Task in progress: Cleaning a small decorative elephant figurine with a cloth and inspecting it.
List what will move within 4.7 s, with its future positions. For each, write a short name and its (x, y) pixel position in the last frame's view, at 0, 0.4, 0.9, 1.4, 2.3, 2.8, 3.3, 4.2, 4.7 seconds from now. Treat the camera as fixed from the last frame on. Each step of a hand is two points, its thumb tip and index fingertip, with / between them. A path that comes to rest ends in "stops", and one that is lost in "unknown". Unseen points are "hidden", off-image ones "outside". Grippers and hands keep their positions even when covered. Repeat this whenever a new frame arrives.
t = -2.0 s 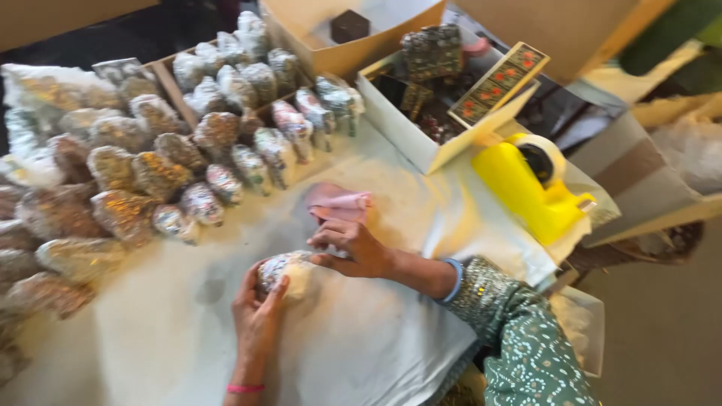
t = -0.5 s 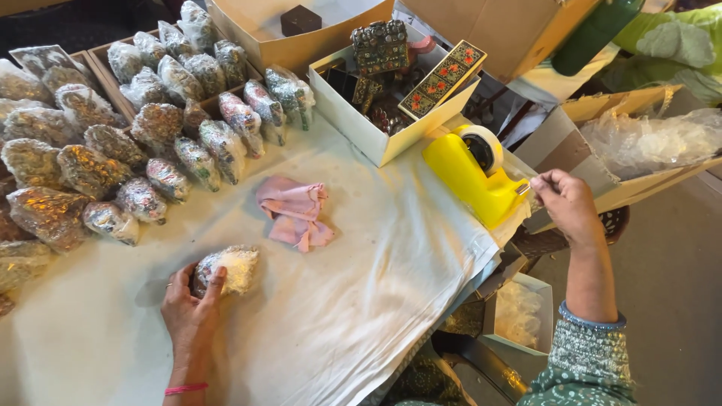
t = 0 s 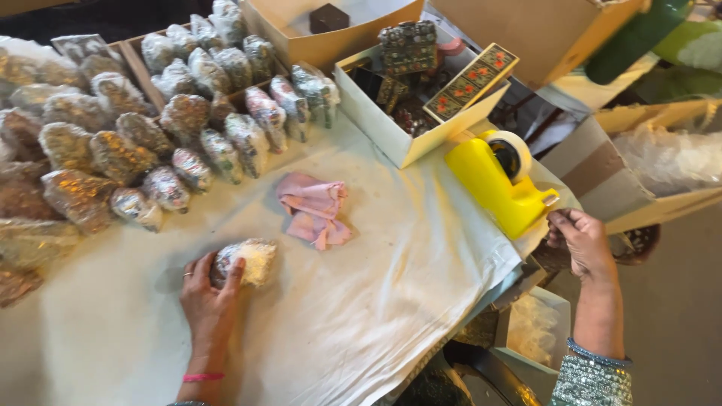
small bubble-wrapped figurine: (246, 263) (231, 267) (232, 263) (229, 265) (234, 256) (237, 255) (234, 256) (233, 257) (230, 260)
left hand: (239, 261)/(218, 253) (221, 265)/(200, 257) (225, 260)/(205, 254) (225, 261)/(205, 252) (226, 259)/(206, 244) (226, 260)/(203, 245) (224, 261)/(208, 243) (230, 264)/(185, 240) (231, 262)/(193, 243)
right hand: (554, 214)/(549, 216) (540, 225)/(553, 223) (244, 271)/(249, 261) (215, 260)/(222, 248) (230, 240)/(232, 235) (222, 250)/(227, 234) (235, 237)/(246, 237) (223, 255)/(217, 239) (237, 204)/(233, 208)

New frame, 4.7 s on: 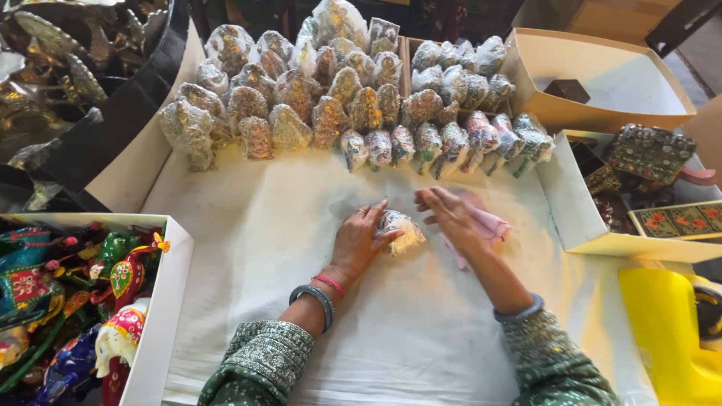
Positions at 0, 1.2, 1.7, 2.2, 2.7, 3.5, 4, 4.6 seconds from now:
small bubble-wrapped figurine: (399, 230) (408, 237) (407, 235) (406, 233) (399, 230) (407, 224) (404, 225) (399, 213)
left hand: (401, 232)/(383, 201) (398, 242)/(394, 213) (397, 240)/(393, 211) (395, 236)/(390, 210) (396, 240)/(385, 207) (406, 239)/(394, 209) (406, 239)/(396, 208) (393, 219)/(386, 194)
right hand: (428, 194)/(417, 196) outside outside outside (422, 242)/(426, 239) (403, 222)/(422, 208) (405, 222)/(419, 196) (419, 215)/(410, 202)

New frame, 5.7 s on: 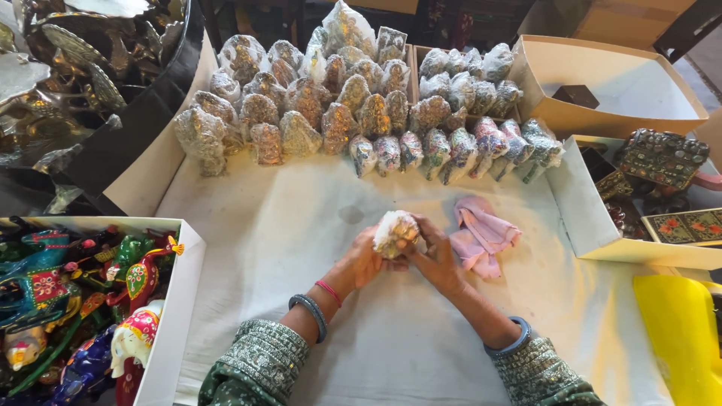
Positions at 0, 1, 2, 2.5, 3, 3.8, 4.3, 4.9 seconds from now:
small bubble-wrapped figurine: (398, 233) (370, 198) (352, 159) stops
left hand: (384, 218)/(407, 226) (359, 193)/(359, 193) (358, 166)/(341, 172) (356, 172)/(343, 164) (357, 170)/(346, 165) (355, 173)/(330, 156) (354, 173)/(326, 148) (342, 165)/(336, 152)
right hand: (397, 245)/(402, 215) (421, 217)/(428, 201) (406, 237)/(407, 221) (405, 239)/(405, 224) stops

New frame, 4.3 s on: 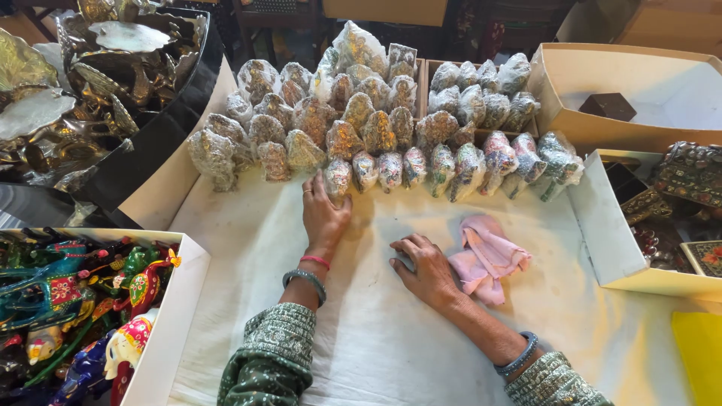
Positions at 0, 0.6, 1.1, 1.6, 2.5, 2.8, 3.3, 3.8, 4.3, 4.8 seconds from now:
pink cloth: (489, 256) (489, 256) (489, 256) (489, 256) (479, 270) (479, 265) (476, 265) (416, 281) (392, 245) (330, 364)
left hand: (347, 194)/(319, 170) (335, 186)/(330, 173) (334, 186)/(328, 175) (328, 203)/(324, 199) (350, 215)/(329, 197) (355, 198)/(327, 177) (348, 199)/(311, 176) (382, 368)/(384, 315) (339, 292)/(335, 270) (358, 200)/(325, 177)
right hand: (394, 262)/(395, 248) (394, 262)/(395, 249) (393, 263)/(394, 249) (393, 264)/(394, 250) (459, 260)/(470, 233) (458, 261)/(469, 233) (455, 261)/(465, 234) (423, 303)/(406, 282) (389, 252)/(382, 234) (346, 377)/(322, 369)

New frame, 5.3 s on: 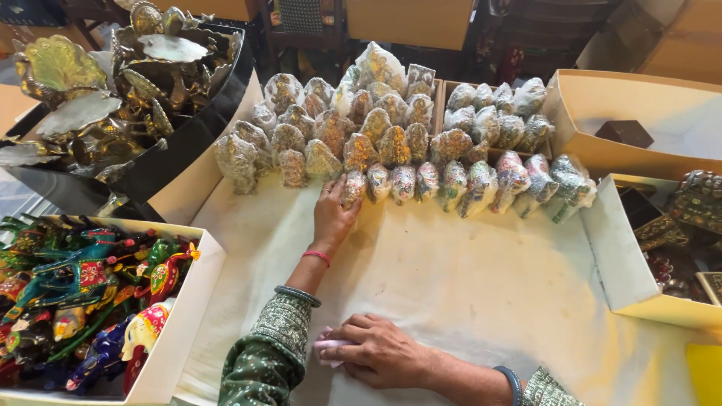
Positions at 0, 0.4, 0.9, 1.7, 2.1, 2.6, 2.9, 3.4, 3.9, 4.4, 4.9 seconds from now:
pink cloth: (331, 347) (331, 347) (332, 343) (384, 271) (377, 273) stops
white elephant figurine with red saddle: (147, 329) (147, 329) (147, 329) (147, 329) (147, 329) (150, 315) (154, 315) (147, 313) (104, 290) (116, 287) (110, 287)
left hand: (361, 199)/(345, 174) (367, 194)/(342, 176) (360, 215)/(332, 180) (304, 376)/(311, 343) (92, 320)/(86, 298) (160, 327)/(136, 292) (153, 321)/(142, 293) (153, 334)/(148, 298) (112, 316)/(70, 274) (116, 301)/(87, 266) (81, 302)/(73, 271)
right hand: (345, 368)/(320, 357) (341, 366)/(323, 352) (346, 364)/(322, 353) (380, 287)/(375, 253) (375, 284)/(371, 254) stops

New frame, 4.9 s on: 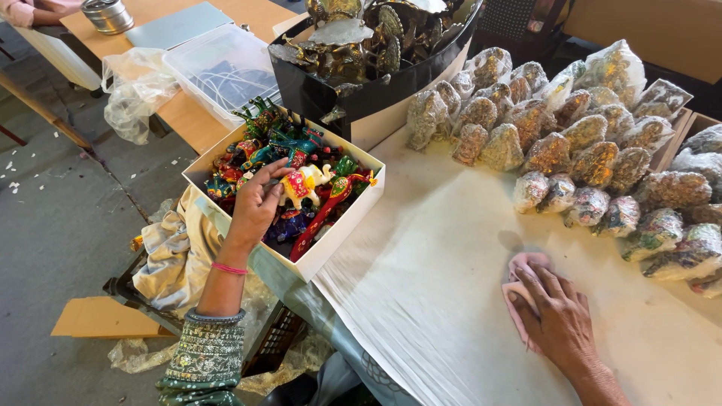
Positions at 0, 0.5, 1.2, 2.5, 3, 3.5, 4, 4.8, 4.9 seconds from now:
pink cloth: (520, 292) (521, 292) (523, 291) (583, 317) (584, 299) (601, 310) (585, 322) (599, 309) (593, 307)
white elephant figurine with red saddle: (303, 184) (311, 186) (317, 180) (549, 289) (562, 303) (554, 297) (548, 288) (549, 282) (549, 280)
left hand: (282, 186)/(287, 160) (288, 189)/(300, 172) (312, 194)/(302, 171) (535, 283)/(552, 258) (568, 316)/(574, 275) (543, 278)/(552, 272) (538, 269)/(544, 262) (536, 258)/(553, 257) (537, 258)/(554, 257)
right hand: (513, 299)/(521, 267) (514, 299)/(521, 265) (516, 299)/(524, 266) (565, 315)/(585, 304) (585, 302)/(591, 284) (605, 307)/(609, 297) (586, 325)/(581, 300) (610, 317)/(614, 292) (601, 312)/(612, 289)

